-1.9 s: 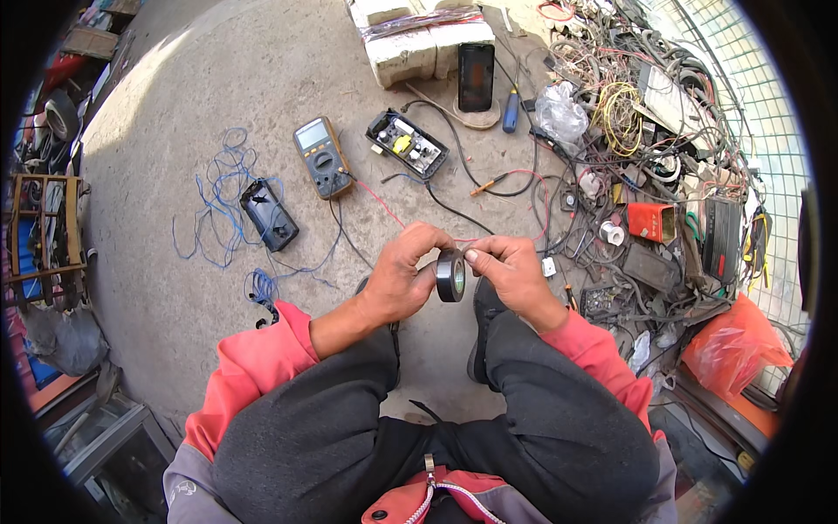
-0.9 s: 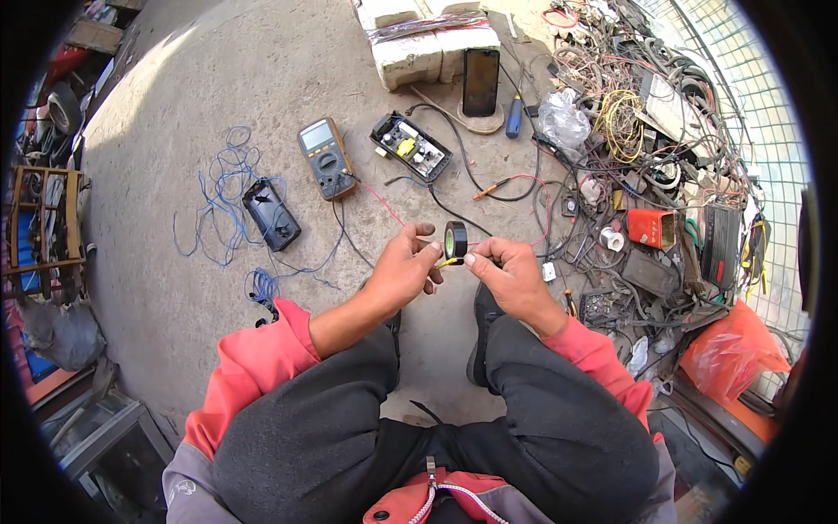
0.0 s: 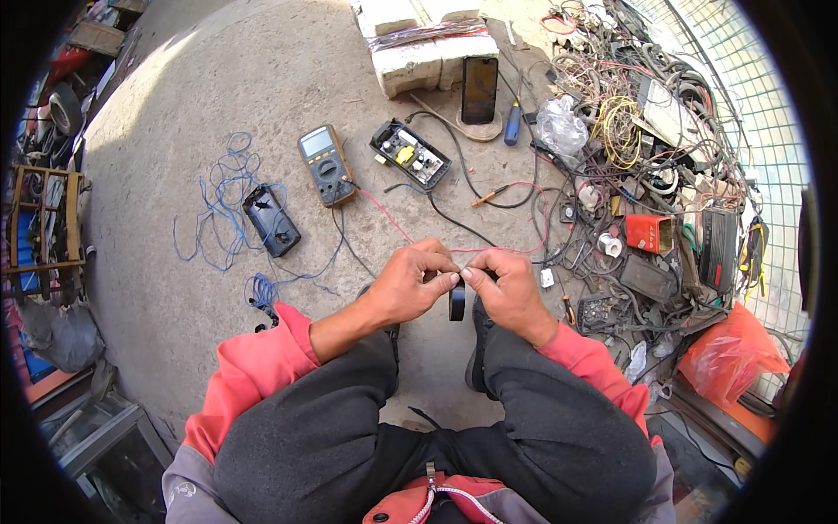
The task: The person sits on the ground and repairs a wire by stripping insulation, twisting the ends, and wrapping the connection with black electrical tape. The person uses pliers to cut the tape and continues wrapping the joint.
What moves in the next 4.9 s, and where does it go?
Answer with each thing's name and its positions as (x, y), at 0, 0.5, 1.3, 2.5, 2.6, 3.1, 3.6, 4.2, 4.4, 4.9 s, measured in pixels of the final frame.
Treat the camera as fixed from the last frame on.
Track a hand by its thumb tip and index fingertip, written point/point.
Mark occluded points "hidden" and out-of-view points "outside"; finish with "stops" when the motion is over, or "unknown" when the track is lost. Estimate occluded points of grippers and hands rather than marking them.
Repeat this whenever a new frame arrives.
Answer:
roll of black electrical tape: (457, 300) (460, 299) (456, 299) (438, 252) (437, 252) (450, 261) (447, 271) (443, 282) (445, 285) (456, 292)
left hand: (456, 282)/(457, 274) (452, 276)/(452, 271) (455, 291)/(463, 272) (444, 245)/(445, 257) (441, 250)/(446, 260) (444, 260)/(447, 236) (450, 273)/(455, 257) (445, 272)/(447, 266) stops

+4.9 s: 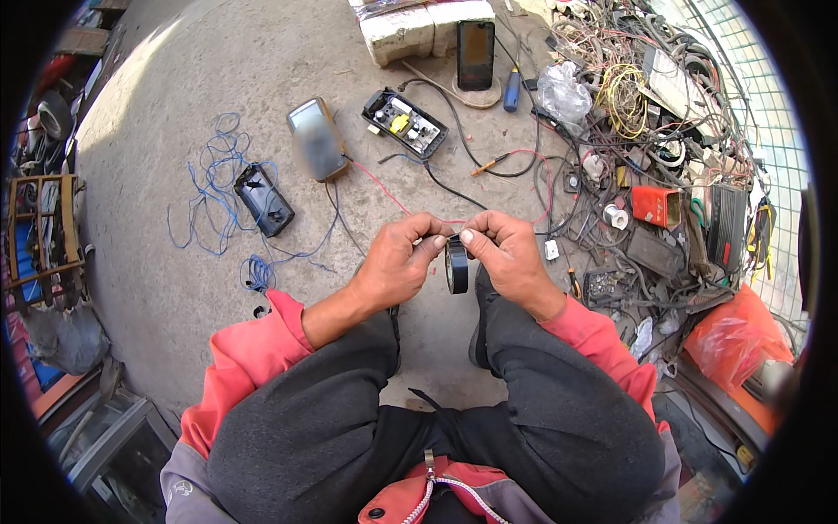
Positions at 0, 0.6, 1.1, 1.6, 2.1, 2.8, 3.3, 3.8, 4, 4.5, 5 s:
roll of black electrical tape: (456, 266) (446, 264) (429, 220) (451, 216) (453, 263) (445, 264) (455, 258) (473, 218) (471, 217) (450, 226) (448, 257)
left hand: (439, 244)/(443, 236) (439, 244)/(451, 228) (430, 222)/(439, 229) (448, 246)/(457, 220) (449, 252)/(453, 233) (442, 231)/(449, 232) (440, 239)/(443, 241) (443, 248)/(441, 239) (446, 249)/(441, 233) (440, 244)/(439, 232) (437, 236)/(438, 233)
right hand: (463, 234)/(462, 238) (464, 237)/(464, 241) (465, 244)/(465, 243) (468, 232)/(465, 237) (470, 234)/(467, 241) (464, 255)/(453, 236) (460, 255)/(461, 232) (474, 212)/(464, 220) (472, 217)/(459, 225) (468, 228)/(459, 248) (474, 259)/(460, 231)

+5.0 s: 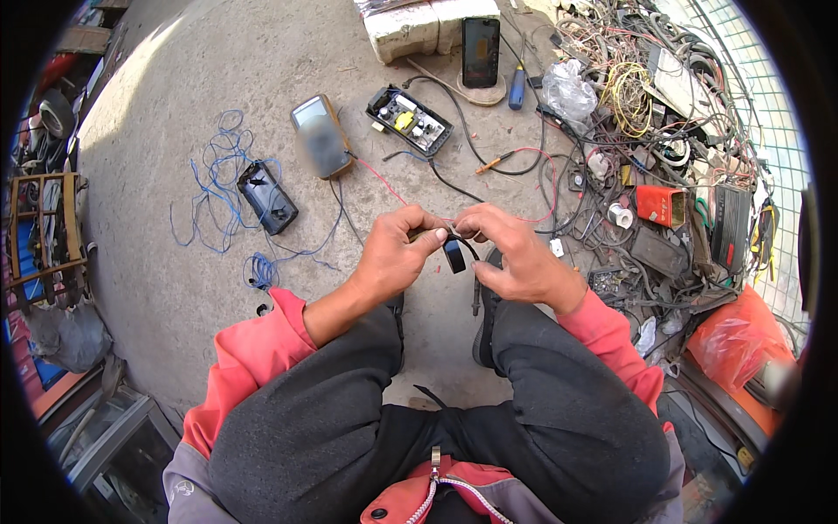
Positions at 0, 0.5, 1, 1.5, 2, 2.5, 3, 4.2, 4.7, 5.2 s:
roll of black electrical tape: (454, 255) (463, 261) (481, 214) (466, 220) (448, 250) (426, 258) (412, 254) (435, 263) (460, 272) (459, 241)
black test probe with wire lead: (465, 244) (480, 241) (482, 240) (483, 252) (474, 244) (470, 259) (456, 253) (481, 263) (504, 276) (501, 224)
left hand: (444, 235)/(445, 231) (447, 233)/(452, 236) (445, 241)/(450, 234) (452, 245)/(457, 234) (443, 235)/(445, 227) (414, 244)/(417, 238) (399, 243)/(401, 234) (420, 247)/(421, 242) (446, 255)/(446, 250) (441, 226)/(437, 221)
right hand: (480, 258)/(467, 229) (474, 254)/(466, 231) (480, 214)/(465, 220) (469, 228)/(460, 245) (467, 255)/(468, 227) (501, 118)/(496, 127) (492, 48)/(486, 68) (532, 96)/(547, 132) outside/(578, 492) (478, 287)/(492, 269)

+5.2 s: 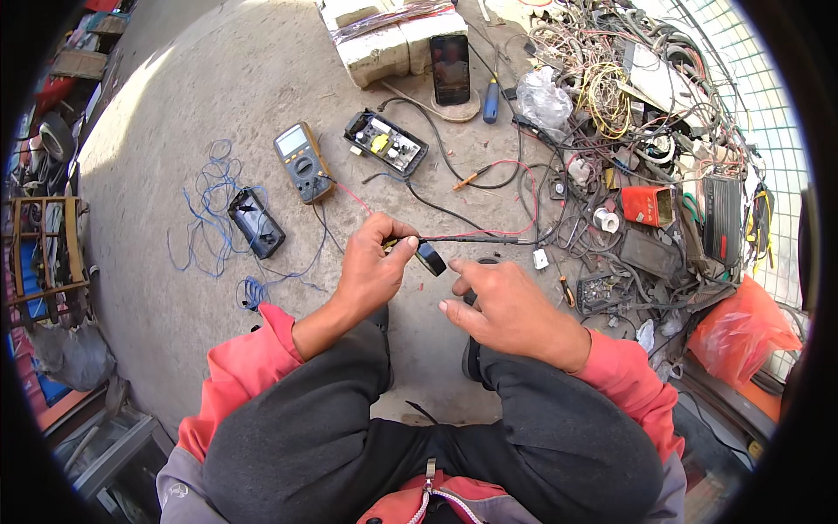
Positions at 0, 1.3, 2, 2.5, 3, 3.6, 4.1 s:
roll of black electrical tape: (431, 258) (443, 257) (455, 269) (464, 221) (467, 236) (447, 246) (447, 242)
black test probe with wire lead: (471, 238) (474, 235) (466, 240) (453, 249) (451, 253) (491, 235) (485, 229)
left hand: (411, 244)/(408, 240) (427, 244)/(426, 245) (431, 244)/(433, 238) (436, 254)/(441, 249) (443, 259)/(444, 248) (426, 237)/(423, 236) (427, 241)/(422, 241)
right hand: (445, 302)/(460, 283) (438, 277)/(444, 272) (461, 262)/(463, 278) (474, 242)/(469, 226) (462, 241)/(478, 247) (512, 221)/(493, 226) (442, 268)/(453, 237)

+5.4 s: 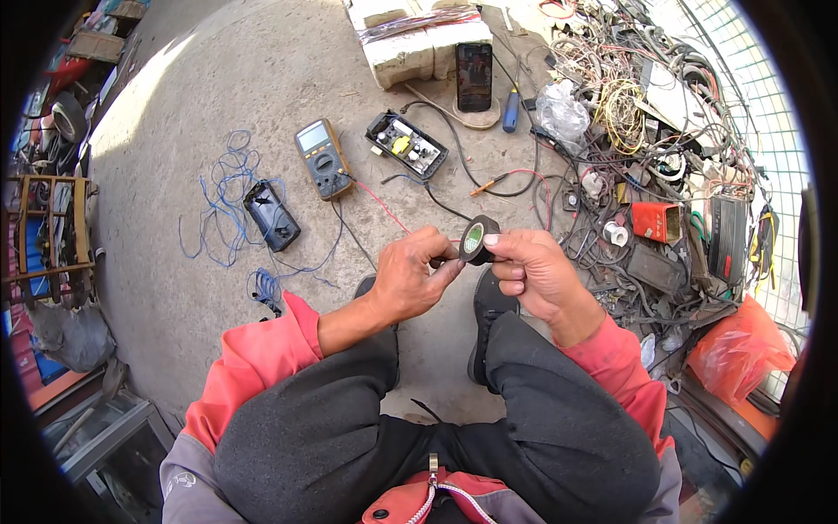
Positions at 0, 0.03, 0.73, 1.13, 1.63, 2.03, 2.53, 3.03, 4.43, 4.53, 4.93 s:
roll of black electrical tape: (478, 240) (478, 240) (475, 242) (458, 226) (467, 229) (470, 236) (470, 245) (465, 249) (480, 245) stops
black test probe with wire lead: (456, 259) (456, 259) (488, 266) (500, 230) (506, 229) (504, 234) (496, 220) (482, 222) (501, 230) stops
left hand: (455, 263)/(448, 259) (456, 263)/(448, 260) (460, 265)/(450, 262) (450, 244)/(444, 248) (457, 248)/(452, 253) (452, 241)/(448, 230) (441, 250)/(455, 231) (450, 247)/(450, 241) (462, 256)/(461, 252) (463, 254)/(460, 253) (459, 249)/(461, 244)
right hand: (492, 233)/(493, 246) (488, 238)/(491, 251) (479, 237)/(503, 259) (462, 273)/(477, 239) (464, 256)/(468, 235) (465, 254)/(470, 242) (464, 254)/(476, 254) (470, 253)/(481, 259) (473, 261)/(468, 251) (471, 259)/(469, 250) (468, 256)/(466, 248)

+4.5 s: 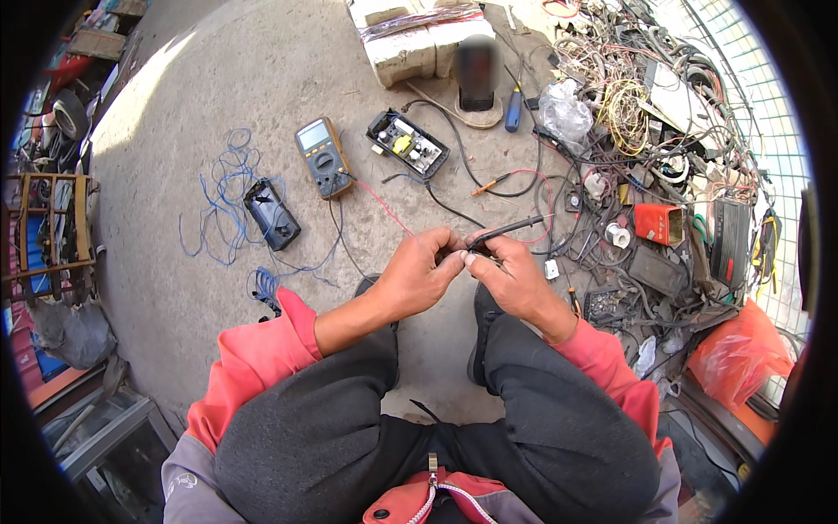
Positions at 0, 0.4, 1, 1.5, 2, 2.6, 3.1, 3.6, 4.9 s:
roll of black electrical tape: (479, 245) (477, 247) (474, 257) (482, 255) (482, 254) hidden hidden hidden (484, 266)
black test probe with wire lead: (501, 231) (498, 234) (494, 230) (493, 230) (486, 227) (477, 223) (464, 217) (474, 217) (479, 228)
right hand: (470, 260)/(468, 251) (467, 258)/(465, 250) (478, 260)/(472, 251) (475, 260)/(471, 254) (470, 258)/(470, 255) (471, 255)/(470, 253) (468, 250)/(467, 252) (481, 241)/(475, 252) (473, 240)/(462, 244)

